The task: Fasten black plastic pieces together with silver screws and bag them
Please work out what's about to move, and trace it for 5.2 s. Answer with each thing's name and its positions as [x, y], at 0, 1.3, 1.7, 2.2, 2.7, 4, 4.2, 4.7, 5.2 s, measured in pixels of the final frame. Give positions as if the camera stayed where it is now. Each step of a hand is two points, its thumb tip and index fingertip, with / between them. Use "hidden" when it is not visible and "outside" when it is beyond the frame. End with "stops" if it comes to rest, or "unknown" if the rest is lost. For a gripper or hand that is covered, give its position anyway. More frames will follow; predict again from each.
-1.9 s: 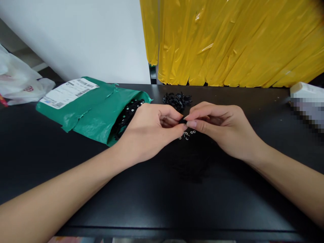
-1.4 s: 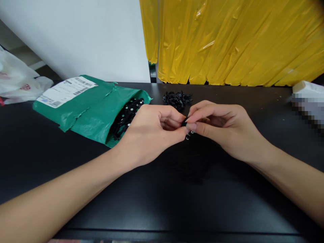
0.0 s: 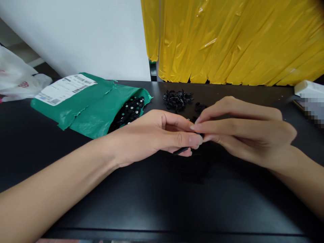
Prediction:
black plastic piece with stem: [191, 143] [188, 133] [187, 135] [178, 119] [177, 117] [185, 121] [184, 119] [185, 120] [188, 125]
small black plastic piece: hidden hidden [195, 120] [197, 116] [186, 120] [190, 123] [188, 123] [189, 123] [191, 126]
left hand: [208, 153]/[209, 142] [195, 141]/[192, 139] [194, 141]/[194, 142] [182, 124]/[178, 123] [181, 122]/[178, 120] [190, 131]/[186, 124] [189, 128]/[185, 122] [189, 130]/[186, 125] [190, 135]/[189, 129]
right hand: [201, 136]/[189, 140] [200, 135]/[192, 139] [199, 134]/[192, 136] [199, 113]/[204, 117] [188, 121]/[188, 121] [190, 126]/[191, 127] [185, 131]/[192, 128] [186, 131]/[193, 131] [190, 132]/[194, 133]

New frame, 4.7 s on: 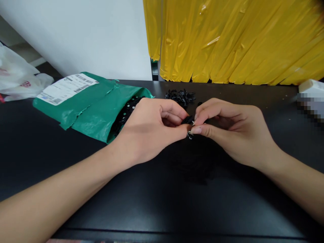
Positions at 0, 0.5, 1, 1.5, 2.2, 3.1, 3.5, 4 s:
black plastic piece with stem: [188, 120] [191, 126] [194, 130] [193, 134] [201, 138] [209, 128] [214, 137] [211, 136]
left hand: [192, 130]/[189, 125] [192, 135]/[192, 130] [194, 143]/[198, 139] [194, 148]/[198, 142] [209, 159]/[205, 147] [212, 141]/[194, 125] [217, 143]/[210, 138] [219, 137]/[210, 136]
right hand: [189, 131]/[196, 132] [193, 132]/[197, 134] [198, 143]/[193, 143] [201, 140]/[195, 144] [204, 149]/[205, 152] [208, 136]/[207, 119] [214, 142]/[211, 126] [214, 143]/[221, 129]

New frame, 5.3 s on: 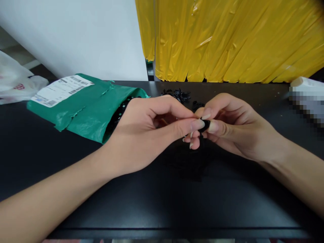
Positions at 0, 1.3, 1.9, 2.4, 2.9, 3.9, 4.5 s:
black plastic piece with stem: [204, 127] [208, 127] [204, 123] [201, 127] [193, 129] stops
left hand: [222, 128]/[204, 133] [228, 128]/[209, 125] [210, 131]/[205, 123] [201, 129]/[199, 132] [195, 125]/[192, 139] [198, 127]/[187, 139] [193, 123]/[189, 135]
right hand: [212, 128]/[210, 120] [215, 127]/[218, 119] [209, 124]/[211, 118] [207, 127]/[208, 121] [202, 133]/[192, 129] [199, 130]/[189, 131] [196, 126]/[189, 129]

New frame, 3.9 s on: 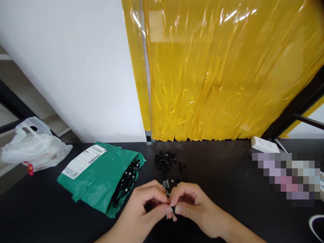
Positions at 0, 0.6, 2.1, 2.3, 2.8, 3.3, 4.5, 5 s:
black plastic piece with stem: [172, 209] [172, 211] [174, 207] [174, 211] [175, 207] [174, 206] [174, 206] [174, 202]
left hand: [176, 208]/[171, 215] [172, 206]/[171, 214] [177, 208]/[174, 215] [175, 205]/[175, 212] [177, 203]/[175, 214] [176, 204]/[173, 207] [176, 203]/[173, 205] [178, 201]/[175, 205]
right hand: [174, 214]/[171, 210] [173, 210]/[171, 209] [176, 208]/[176, 206] [177, 209]/[176, 208] [178, 207]/[177, 205] [176, 206]/[176, 205] [176, 205]/[176, 203] [173, 200]/[174, 197]

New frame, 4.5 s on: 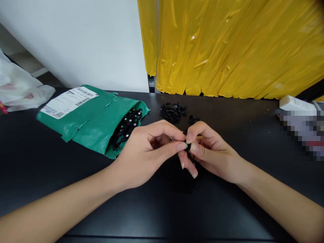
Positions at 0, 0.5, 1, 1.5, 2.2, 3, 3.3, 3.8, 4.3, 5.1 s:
left hand: [190, 145]/[188, 146] [194, 143]/[188, 147] [191, 143]/[185, 152] [195, 146]/[186, 150] [188, 143]/[184, 154] [187, 144]/[185, 151] [191, 146]/[191, 150] [194, 148]/[189, 145] [185, 142]/[185, 153] [185, 142]/[183, 148]
right hand: [192, 146]/[191, 144] [189, 141]/[188, 139] [191, 144]/[189, 141] [193, 143]/[193, 142] [194, 146]/[191, 144] [192, 145]/[189, 146] [195, 144]/[192, 145] [196, 142]/[191, 144] [191, 140]/[188, 143] [188, 139]/[186, 142]

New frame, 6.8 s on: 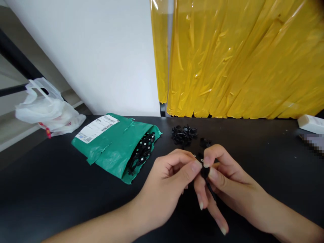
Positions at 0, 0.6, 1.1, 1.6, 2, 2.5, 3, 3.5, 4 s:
left hand: [207, 158]/[201, 176] [211, 172]/[204, 174] [212, 170]/[210, 168] [210, 166]/[206, 177] [213, 168]/[206, 172] [211, 164]/[211, 170] [210, 164]/[205, 178] [213, 176]/[207, 170] [212, 166]/[206, 180]
right hand: [206, 166]/[203, 169] [203, 164]/[202, 170] [206, 167]/[206, 165] [205, 165]/[205, 164] [205, 165]/[204, 164] [205, 165]/[206, 162] [205, 166]/[205, 164] [206, 167]/[204, 166] [207, 167]/[207, 167]

